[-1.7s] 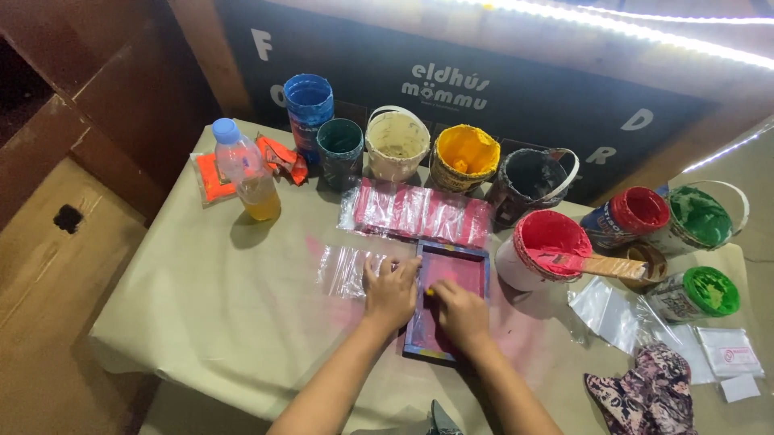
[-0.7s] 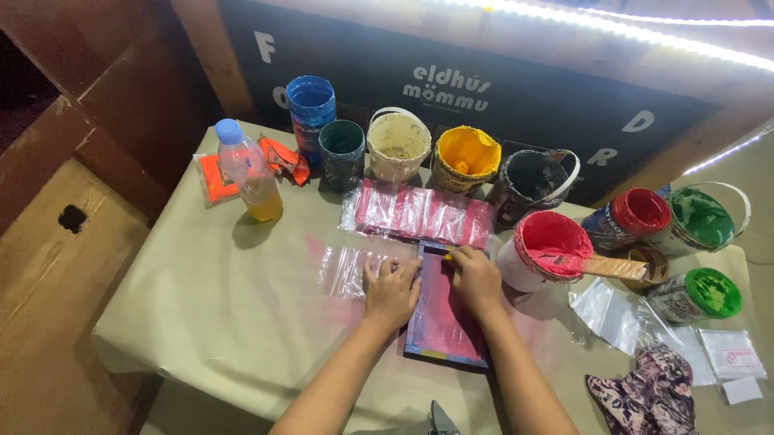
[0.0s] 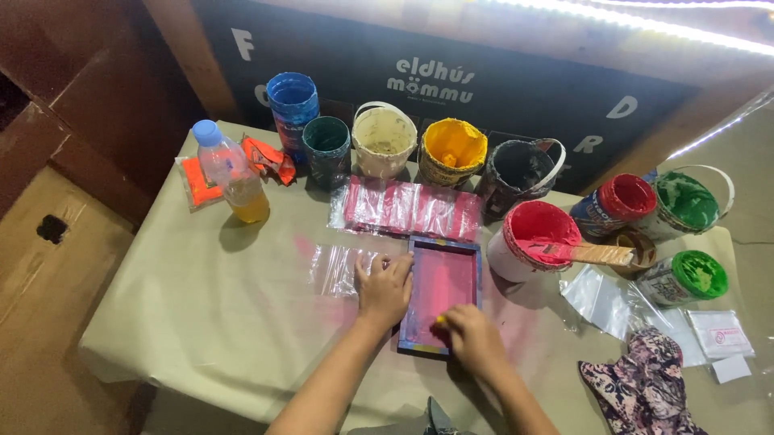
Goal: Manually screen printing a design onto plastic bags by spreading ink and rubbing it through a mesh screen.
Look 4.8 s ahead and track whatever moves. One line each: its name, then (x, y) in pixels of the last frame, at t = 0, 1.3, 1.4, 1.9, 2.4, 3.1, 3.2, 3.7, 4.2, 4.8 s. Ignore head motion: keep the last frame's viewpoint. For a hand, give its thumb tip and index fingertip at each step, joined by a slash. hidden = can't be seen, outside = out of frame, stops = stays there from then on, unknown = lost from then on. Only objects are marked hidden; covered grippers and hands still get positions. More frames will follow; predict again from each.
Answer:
yellow squeegee: (441, 320) (453, 288) (451, 264) (441, 295) (443, 321) (430, 312) (432, 328) (453, 254) (444, 307) (462, 260)
right hand: (443, 326)/(437, 326) (455, 292)/(453, 293) (451, 269)/(446, 268) (446, 300)/(442, 292) (447, 327)/(441, 324) (437, 321)/(428, 309) (438, 335)/(428, 325) (453, 257)/(447, 254) (450, 315)/(444, 304) (469, 263)/(461, 255)

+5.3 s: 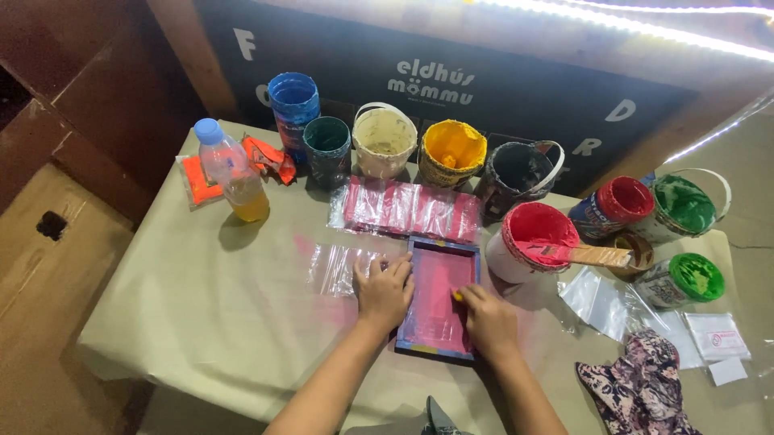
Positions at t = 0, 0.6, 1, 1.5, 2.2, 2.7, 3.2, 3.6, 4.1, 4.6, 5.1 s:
yellow squeegee: (458, 296) (461, 330) (447, 252) (440, 328) (456, 257) (450, 329) (457, 264) (447, 292) (455, 300) (439, 282) (446, 312)
right hand: (468, 301)/(457, 292) (463, 333)/(457, 331) (451, 258)/(445, 253) (448, 337)/(438, 324) (460, 262)/(455, 255) (461, 338)/(450, 325) (463, 268)/(456, 261) (454, 300)/(446, 292) (459, 307)/(452, 301) (441, 286)/(441, 279) (447, 318)/(442, 317)

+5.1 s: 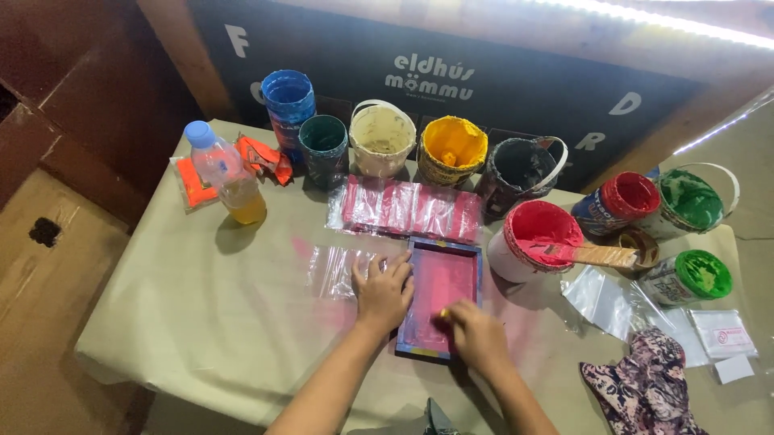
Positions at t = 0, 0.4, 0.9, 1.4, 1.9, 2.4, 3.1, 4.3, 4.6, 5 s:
yellow squeegee: (445, 313) (436, 252) (430, 334) (452, 251) (445, 334) (460, 257) (445, 335) (460, 282) (455, 258) (448, 323)
right hand: (447, 319)/(441, 318) (442, 256)/(435, 252) (440, 342)/(429, 330) (454, 256)/(452, 252) (459, 343)/(446, 329) (465, 261)/(457, 255) (447, 342)/(442, 337) (463, 286)/(457, 282) (460, 262)/(453, 258) (457, 332)/(446, 321)

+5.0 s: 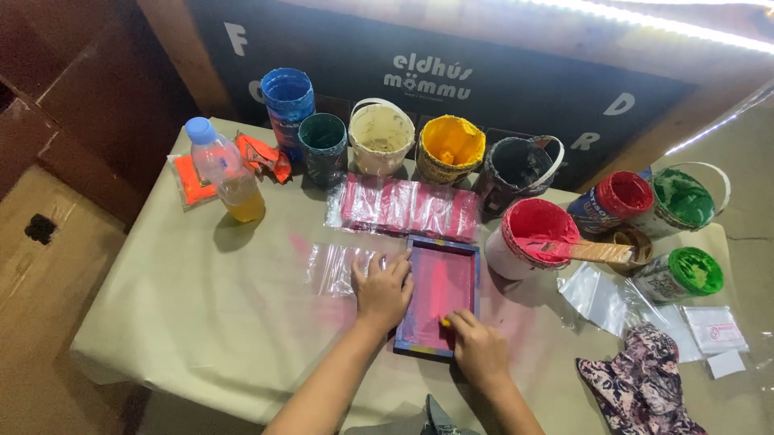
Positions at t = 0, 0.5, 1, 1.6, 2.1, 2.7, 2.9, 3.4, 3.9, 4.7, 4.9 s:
yellow squeegee: (446, 321) (451, 252) (442, 317) (442, 250) (433, 320) (430, 252) (424, 286) (437, 298) (436, 296) (448, 259) (445, 292)
right hand: (456, 331)/(444, 320) (452, 254)/(447, 251) (453, 326)/(442, 313) (445, 257)/(440, 250) (441, 330)/(430, 318) (433, 255)/(429, 252) (431, 294)/(421, 286) (440, 300)/(434, 303) (442, 302)/(434, 294) (451, 262)/(447, 260) (451, 295)/(442, 292)

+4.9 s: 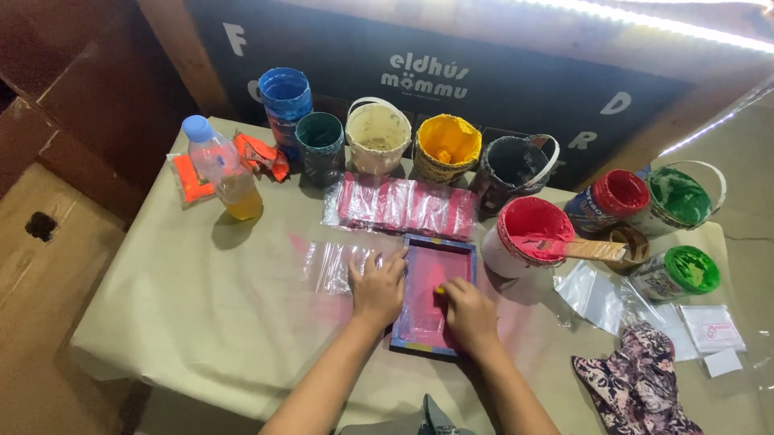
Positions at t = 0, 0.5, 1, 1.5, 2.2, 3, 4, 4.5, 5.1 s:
yellow squeegee: (440, 290) (440, 339) (455, 345) (415, 328) stops
blue-framed mesh printing screen: (434, 295) (434, 295) (434, 295) (435, 297) (436, 298) (442, 294) (429, 292) (396, 289) (385, 287)
left hand: (400, 276)/(406, 268) (403, 276)/(408, 262) (401, 276)/(407, 260) (388, 274)/(394, 269) (388, 275)/(391, 261) (386, 283)/(398, 267) (380, 266)/(390, 253) (369, 266)/(365, 235) (357, 263)/(351, 237)
right hand: (447, 294)/(438, 290) (446, 343)/(438, 329) (459, 345)/(459, 326) (469, 318)/(471, 310) (472, 317)/(474, 308) (474, 317)/(475, 308) (467, 315)/(470, 302) (426, 318)/(430, 299) (458, 297)/(457, 283)

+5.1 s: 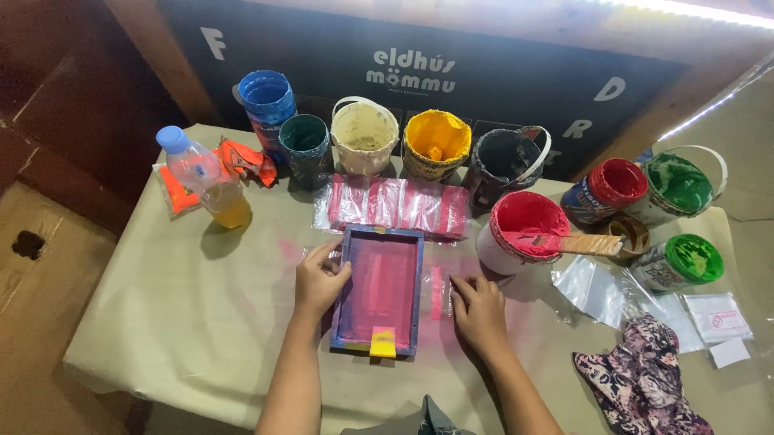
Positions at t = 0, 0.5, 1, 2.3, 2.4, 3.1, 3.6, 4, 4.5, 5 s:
blue-framed mesh printing screen: (377, 290) (378, 290) (388, 291) stops
left hand: (348, 267)/(341, 241) (346, 267)/(339, 240) (355, 270)/(350, 242) (366, 266)/(359, 246) (366, 265)/(359, 245) (367, 263)/(360, 247) (367, 264)/(361, 248) (363, 263)/(359, 248) (331, 269)/(332, 254) (315, 285)/(311, 268)
right hand: (454, 295)/(452, 281) (450, 295)/(451, 278) (450, 295)/(450, 274) (450, 310)/(437, 282) (450, 311)/(438, 281) (448, 311)/(437, 280) (448, 310)/(437, 281) (447, 311)/(434, 282) (452, 300)/(454, 278) (452, 302)/(450, 277)

